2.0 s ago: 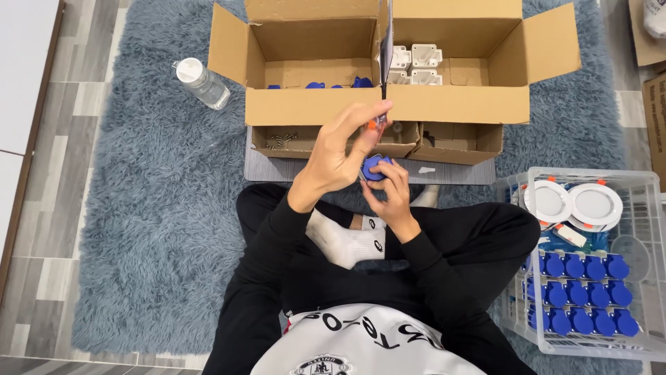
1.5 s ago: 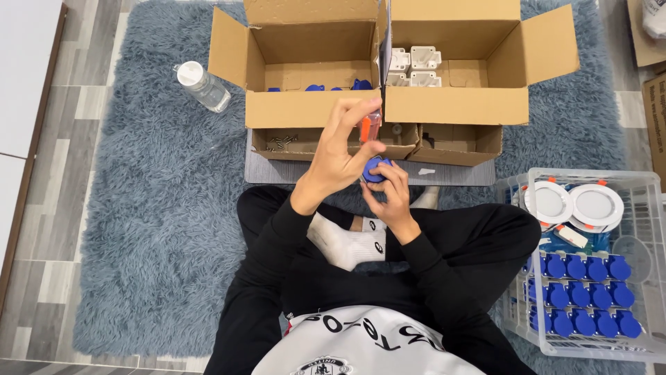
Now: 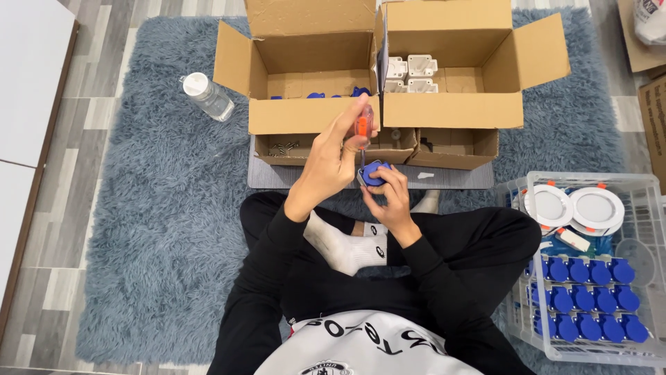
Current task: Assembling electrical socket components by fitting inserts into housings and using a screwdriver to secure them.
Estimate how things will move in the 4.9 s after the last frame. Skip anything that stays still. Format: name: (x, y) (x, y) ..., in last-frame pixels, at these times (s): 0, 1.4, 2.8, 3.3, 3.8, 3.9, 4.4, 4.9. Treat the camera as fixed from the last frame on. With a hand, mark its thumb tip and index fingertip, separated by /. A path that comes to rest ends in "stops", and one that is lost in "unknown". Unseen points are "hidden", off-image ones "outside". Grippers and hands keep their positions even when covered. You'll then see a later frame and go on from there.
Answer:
orange-handled screwdriver: (363, 129) (343, 240) hidden (374, 253) stops
assembled blue and white socket: (374, 175) (374, 173) (376, 237) (379, 233) stops
left hand: (363, 135)/(364, 95) (346, 242)/(357, 233) (385, 253)/(378, 225) (377, 250)/(375, 220) (370, 234)/(373, 214) (377, 241)/(375, 218) (377, 238)/(375, 216) (378, 244)/(372, 213)
right hand: (362, 184)/(369, 187) (371, 186)/(387, 176) (384, 249)/(380, 223) (386, 247)/(385, 216) (381, 248)/(381, 220) (381, 247)/(386, 209) (383, 245)/(384, 222) (380, 245)/(384, 219)

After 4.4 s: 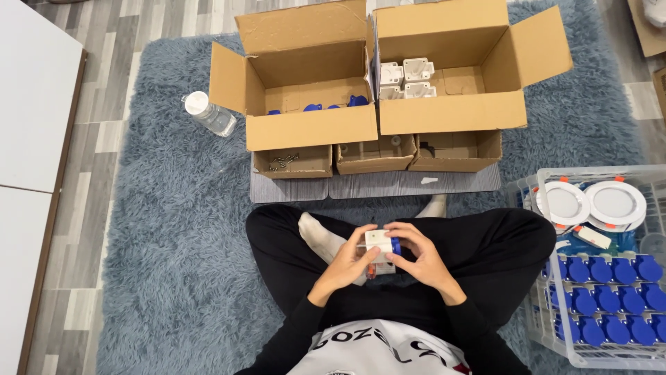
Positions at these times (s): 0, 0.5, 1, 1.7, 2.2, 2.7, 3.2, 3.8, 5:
assembled blue and white socket: (381, 244) (383, 244) (385, 243) (387, 242) (389, 243) (390, 248) (396, 251) (404, 252) (621, 363)
left hand: (378, 250)/(376, 227) (379, 256)/(373, 225) (385, 264)/(377, 226) (379, 251)/(377, 226) (386, 264)/(379, 228) (389, 266)/(392, 245) (389, 255)/(393, 232) (398, 259)/(399, 236) (397, 276)/(397, 258)
right hand: (385, 256)/(385, 233) (382, 257)/(385, 230) (386, 255)/(385, 231) (387, 257)/(389, 233) (390, 255)/(392, 226) (398, 246)/(394, 226) (394, 269)/(395, 244) (403, 268)/(404, 244) (610, 356)/(632, 344)

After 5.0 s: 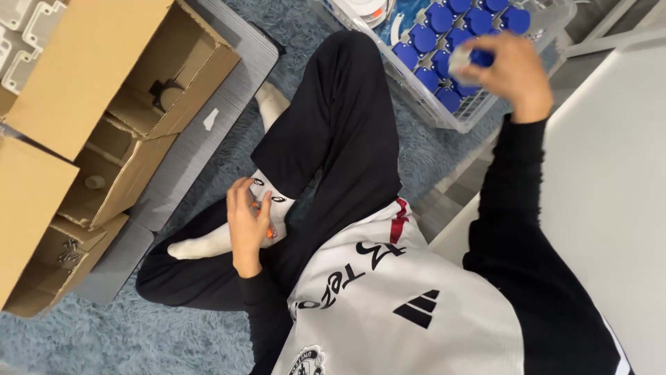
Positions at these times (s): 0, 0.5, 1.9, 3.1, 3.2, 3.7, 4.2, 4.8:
assembled blue and white socket: (470, 63) (450, 81) hidden (429, 110) stops
blue socket insert: hidden hidden (9, 162) (145, 226) (145, 222) (151, 214) (135, 212) (141, 210)
black rubber gasket: hidden hidden hidden (161, 112) (172, 125) (190, 163) (187, 201) (152, 210)
left hand: (269, 195)/(254, 181) (226, 224)/(208, 202) (5, 183)/outside (175, 222)/(165, 224) (175, 215)/(165, 215) (185, 205)/(150, 190) (182, 231)/(173, 228) (150, 228)/(151, 229)
right hand: (458, 73)/(467, 45) (432, 83)/(440, 69) (125, 140)/(165, 131) (179, 115)/(146, 98) (195, 124)/(163, 107) (198, 157)/(184, 151) (198, 174)/(198, 160) (180, 212)/(172, 205)

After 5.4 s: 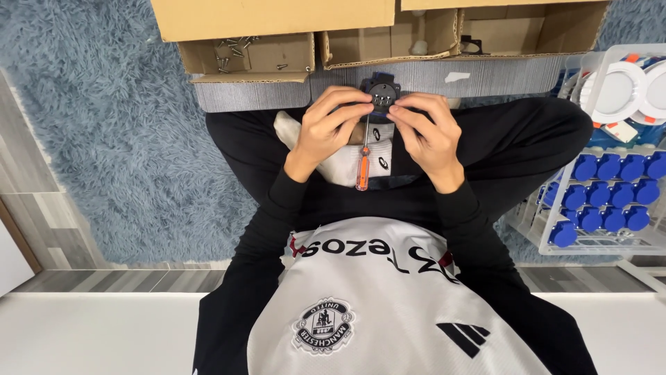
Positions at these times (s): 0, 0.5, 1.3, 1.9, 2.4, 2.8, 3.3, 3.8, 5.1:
blue socket insert: (382, 94) (383, 97) (383, 96) (379, 92) (353, 103) (326, 127) (332, 126) (329, 118) (358, 152)
black rubber gasket: (382, 99) (383, 100) (383, 98) (379, 94) (353, 104) (327, 128) (332, 129) (335, 120) hidden
white socket housing: hidden hidden hidden hidden hidden outside outside (437, 94) (359, 121)
left hand: (362, 103)/(373, 106) (365, 108)/(375, 109) (368, 111)/(369, 113) (381, 113)/(361, 76) (360, 119)/(344, 79) (341, 147)/(318, 105) (325, 131)/(334, 95) (344, 137)/(334, 92) (373, 156)/(366, 98)
right hand: (390, 110)/(390, 106) (390, 108)/(390, 107) (396, 108)/(392, 111) (398, 109)/(395, 109) outside outside outside (443, 129)/(475, 78) (373, 159)/(374, 136)

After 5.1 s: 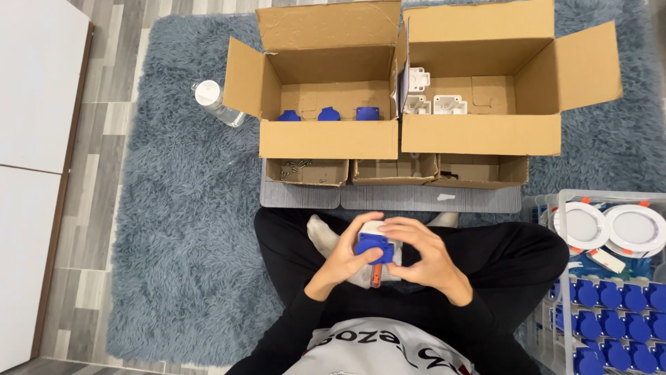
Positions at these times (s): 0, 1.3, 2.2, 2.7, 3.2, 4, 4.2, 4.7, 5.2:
blue socket insert: (374, 248) (337, 241) (337, 246) (340, 247) (342, 248) (340, 246) (343, 244) (360, 246) (370, 250)
white socket housing: (375, 230) (352, 229) (350, 232) (354, 235) (355, 235) (353, 231) (356, 230) (369, 233) (377, 235)
small whitish plastic plug: hidden hidden hidden hidden hidden (393, 197) (382, 235) (386, 239) (393, 238)
left hand: (384, 252)/(380, 215) (360, 240)/(352, 218) (357, 242)/(349, 223) (359, 242)/(353, 225) (360, 242)/(354, 226) (357, 239)/(350, 221) (360, 238)/(353, 219) (378, 244)/(369, 223) (394, 251)/(379, 226)
right hand: (384, 255)/(385, 234) (360, 166)/(378, 168) (361, 143)/(383, 142) (368, 149)/(378, 133) (364, 148)/(372, 134) (396, 211)/(388, 195) (388, 239)/(380, 234) (389, 245)/(387, 239) (392, 247)/(392, 239)

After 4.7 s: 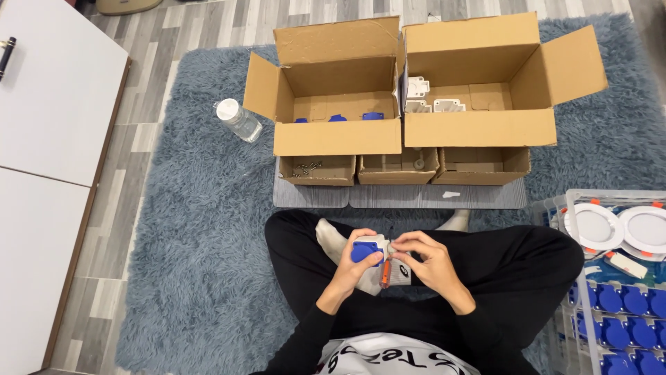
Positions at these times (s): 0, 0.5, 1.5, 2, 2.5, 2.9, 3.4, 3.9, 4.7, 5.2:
orange-handled screwdriver: (386, 269) (386, 269) (386, 267) (386, 267) (400, 260) (463, 233) (364, 171) (339, 164) (403, 185) (435, 215)
blue socket insert: (365, 252) (375, 256) (400, 275) (377, 224) (390, 201) stops
white socket housing: (375, 244) (382, 246) (399, 257) (382, 227) (388, 207) stops
small whitish plastic plug: (391, 248) (398, 250) (397, 233) (396, 224) hidden hidden hidden hidden hidden hidden
small metal screw: hidden hidden hidden hidden hidden hidden hidden hidden (313, 185) (347, 218)
left hand: (384, 253)/(374, 235) (399, 261)/(385, 238) (417, 280)/(408, 248) (400, 252)/(382, 211) (405, 220)/(384, 187) (401, 212)/(379, 186) (372, 239)/(355, 222) (367, 236)/(357, 228) (325, 211)/(314, 189) (346, 220)/(350, 211)
right hand: (394, 254)/(392, 248) (398, 258)/(398, 250) (414, 240)/(394, 260) (404, 276)/(388, 262) (398, 268)/(392, 255) (463, 240)/(515, 214) (375, 174)/(389, 158) (354, 163)/(363, 145) (451, 181)/(474, 165) (470, 213)/(491, 197)

